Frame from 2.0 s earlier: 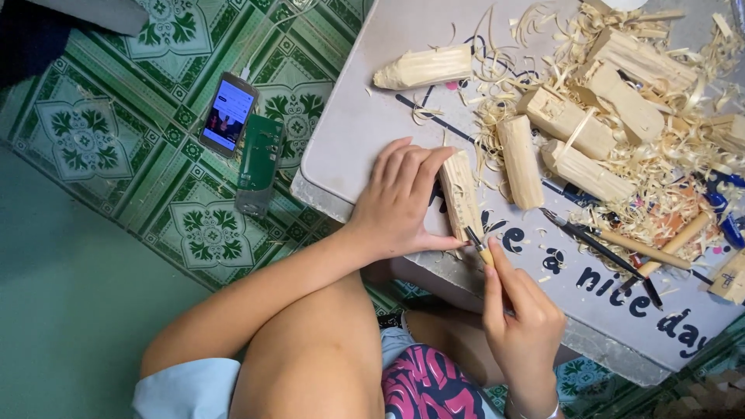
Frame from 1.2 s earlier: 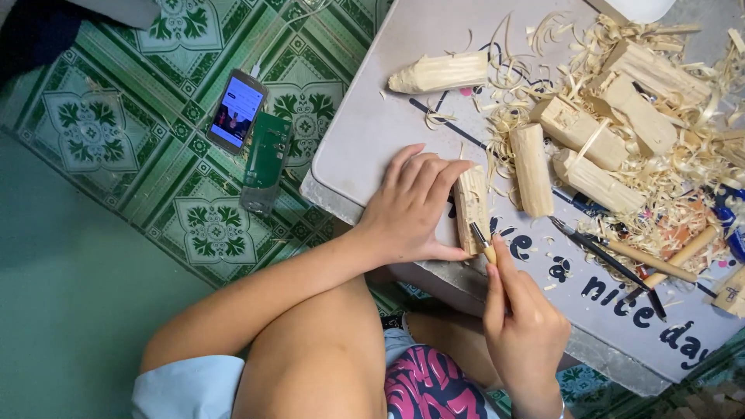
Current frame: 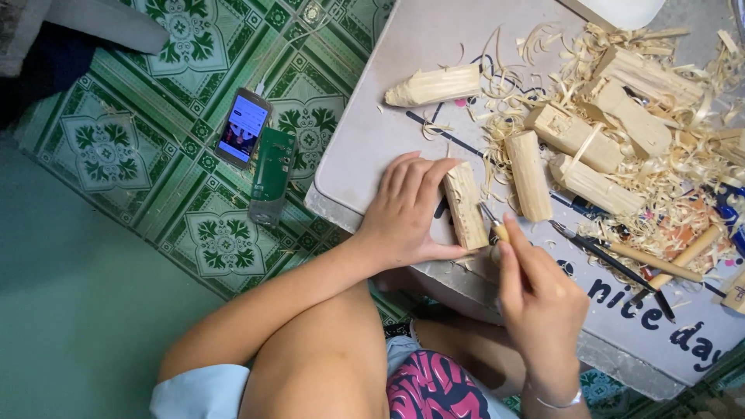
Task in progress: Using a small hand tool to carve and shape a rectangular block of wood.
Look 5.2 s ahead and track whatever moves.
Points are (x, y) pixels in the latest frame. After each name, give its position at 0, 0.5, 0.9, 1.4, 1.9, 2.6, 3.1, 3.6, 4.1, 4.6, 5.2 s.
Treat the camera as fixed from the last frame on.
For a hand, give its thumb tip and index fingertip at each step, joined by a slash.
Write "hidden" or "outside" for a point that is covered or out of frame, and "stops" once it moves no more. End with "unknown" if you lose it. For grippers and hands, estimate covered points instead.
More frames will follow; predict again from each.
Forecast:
wooden-handled carving gouge: (498, 228) (720, 231) (593, 203) (579, 191) (576, 235) (563, 233) (545, 247) (550, 251) (542, 247) (516, 230) (511, 231)
rough carved wooden block: (464, 206) (472, 164) (491, 162) (496, 158) (484, 147) (484, 147) (484, 147) (484, 147) (487, 149) (481, 137) (481, 137)
smooth rectangular wooden block: (575, 137) (575, 137) (575, 137) (572, 133) (592, 150) (541, 160) (459, 230) (432, 204) (435, 213) (455, 205) (448, 199)
left hand: (474, 254)/(453, 160) (457, 208)/(454, 153) (459, 205)/(453, 150) (463, 206)/(456, 145) (467, 219)/(451, 151) (508, 186)/(515, 142) (454, 212)/(461, 206) (407, 192)/(436, 157) (406, 194)/(454, 164) (431, 213)/(434, 181) (418, 205)/(426, 173)
right hand: (508, 245)/(506, 220) (729, 196)/(702, 223) (581, 192)/(598, 160) (559, 186)/(577, 161) (558, 202)/(591, 181) (558, 195)/(563, 187) (522, 228)/(533, 217) (547, 220)/(536, 223) (540, 214)/(532, 213) (519, 238)/(516, 214) (523, 242)/(518, 212)

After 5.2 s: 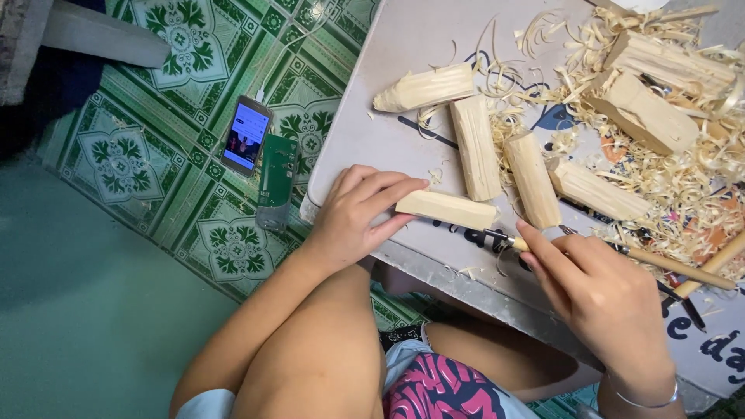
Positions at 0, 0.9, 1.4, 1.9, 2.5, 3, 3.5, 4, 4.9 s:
wooden-handled carving gouge: (516, 243) (518, 249) (495, 256) (491, 260) (486, 249) (481, 239) (488, 235) (493, 264) (484, 249)
smooth rectangular wooden block: (447, 209) (453, 208) (460, 193) stops
left hand: (416, 216)/(422, 184) (416, 205)/(435, 176) (475, 240)/(435, 150) (470, 245)/(431, 148) (469, 246)/(432, 147) (468, 241)/(430, 146) (472, 246)/(437, 153) stops
right hand: (529, 254)/(524, 223) (531, 263)/(526, 237) (505, 276)/(506, 244) (492, 281)/(502, 250) (490, 269)/(497, 239) (485, 260)/(494, 227) (492, 259)/(503, 220) (498, 288)/(506, 252) (488, 266)/(494, 234)

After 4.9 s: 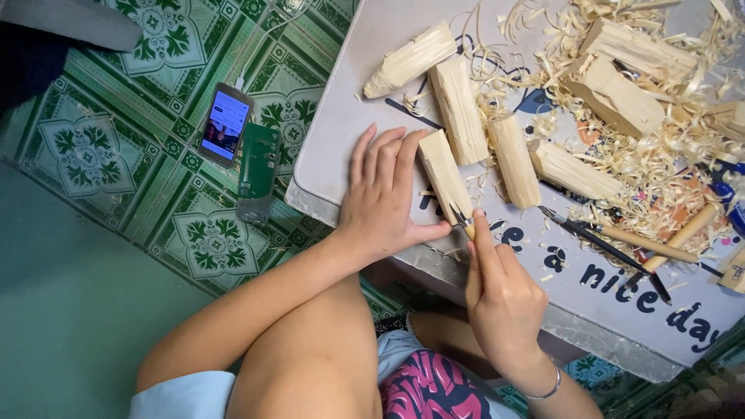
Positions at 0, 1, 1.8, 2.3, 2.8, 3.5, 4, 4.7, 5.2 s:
wooden-handled carving gouge: (468, 229) (485, 237) (476, 224) (470, 215) (477, 204) (470, 206) (460, 199) (449, 179) (451, 182)
right hand: (471, 246)/(477, 214) (496, 254)/(492, 224) (482, 242)/(484, 211) (477, 230)/(482, 200) (485, 217)/(485, 189) (477, 220)/(483, 207) (466, 216)/(471, 187) (454, 197)/(461, 167) (455, 197)/(461, 168)

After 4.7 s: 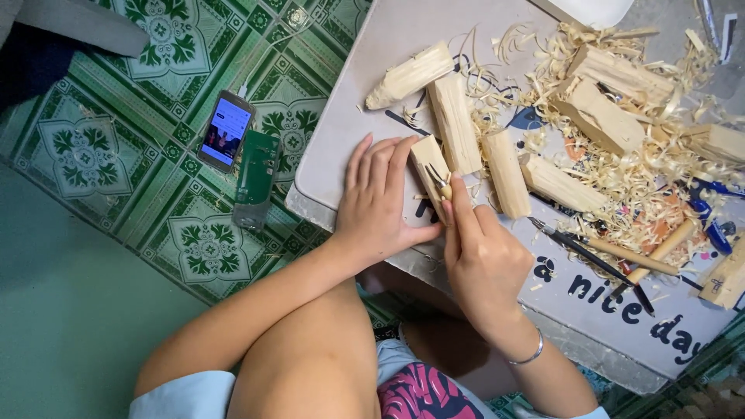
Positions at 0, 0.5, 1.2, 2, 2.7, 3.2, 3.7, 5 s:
wooden-handled carving gouge: (443, 189) (445, 191) (467, 203) (452, 199) (485, 188) (495, 207) (472, 213) (457, 237)
smooth rectangular wooden block: (433, 178) (434, 179) (436, 184) (435, 186) (435, 188) (429, 197) (430, 182) (427, 183)
left hand: (442, 225)/(415, 136) (443, 225)/(415, 137) (436, 230)/(417, 138) (443, 229)/(413, 141) (434, 235)/(420, 139) (429, 242)/(424, 148) (451, 241)/(408, 136) (446, 230)/(405, 141)
right hand: (448, 206)/(455, 177) (449, 206)/(455, 179) (473, 219)/(475, 194) (459, 213)/(461, 189) (490, 200)/(487, 171) (497, 216)/(493, 188) (487, 226)/(478, 196) (468, 256)/(466, 231)

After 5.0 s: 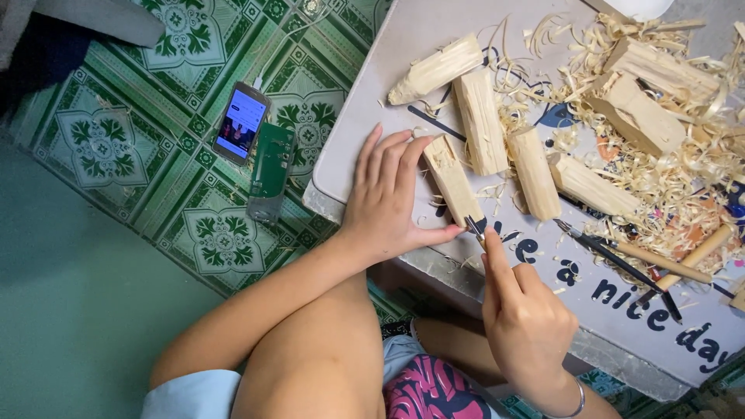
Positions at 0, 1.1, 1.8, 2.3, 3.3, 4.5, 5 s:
wooden-handled carving gouge: (481, 237) (488, 252) (485, 241) (509, 201) (468, 211) (496, 213) (468, 220)
smooth rectangular wooden block: (452, 182) (456, 192) (456, 187) (450, 193) (446, 187) (443, 186) (429, 177)
left hand: (470, 231)/(430, 138) (471, 243)/(437, 149) (469, 237)/(434, 145) (460, 242)/(434, 141) (454, 241)/(434, 138) (459, 235)/(461, 169) (455, 221)/(410, 144)
right hand: (491, 258)/(490, 232) (498, 270)/(496, 242) (495, 257)/(492, 233) (517, 215)/(512, 187) (493, 230)/(482, 206) (510, 225)/(502, 209) (483, 233)/(475, 212)

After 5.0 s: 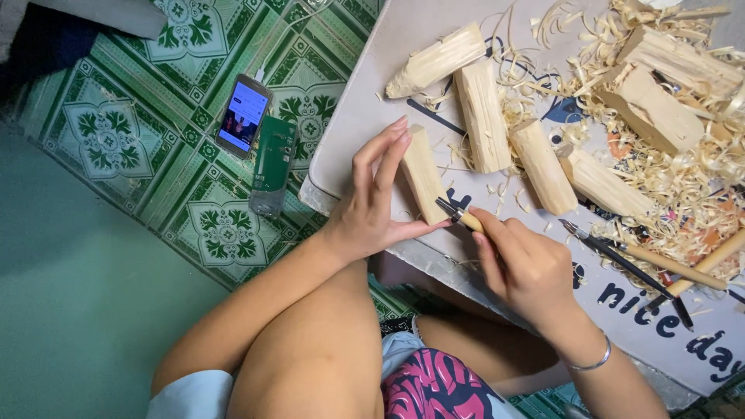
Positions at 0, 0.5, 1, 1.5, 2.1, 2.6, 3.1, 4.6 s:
wooden-handled carving gouge: (466, 219) (464, 227) (456, 225) (453, 220) (468, 217) (495, 248) (478, 254) (492, 244)
smooth rectangular wooden block: (425, 175) (422, 174) (423, 173) (421, 172) (428, 177) (440, 221) (445, 229) (447, 249)
left hand: (453, 220)/(403, 139) (451, 218)/(403, 132) (450, 218)/(402, 133) (449, 216)/(402, 133) (453, 218)/(415, 129) (445, 270)/(453, 173) (451, 272)/(456, 184) (443, 289)/(466, 236)
right hand: (481, 233)/(473, 211) (475, 245)/(476, 217) (464, 245)/(470, 218) (461, 239)/(466, 213) (481, 237)/(479, 211) (462, 266)/(476, 228) (457, 258)/(462, 250) (465, 245)/(469, 227)

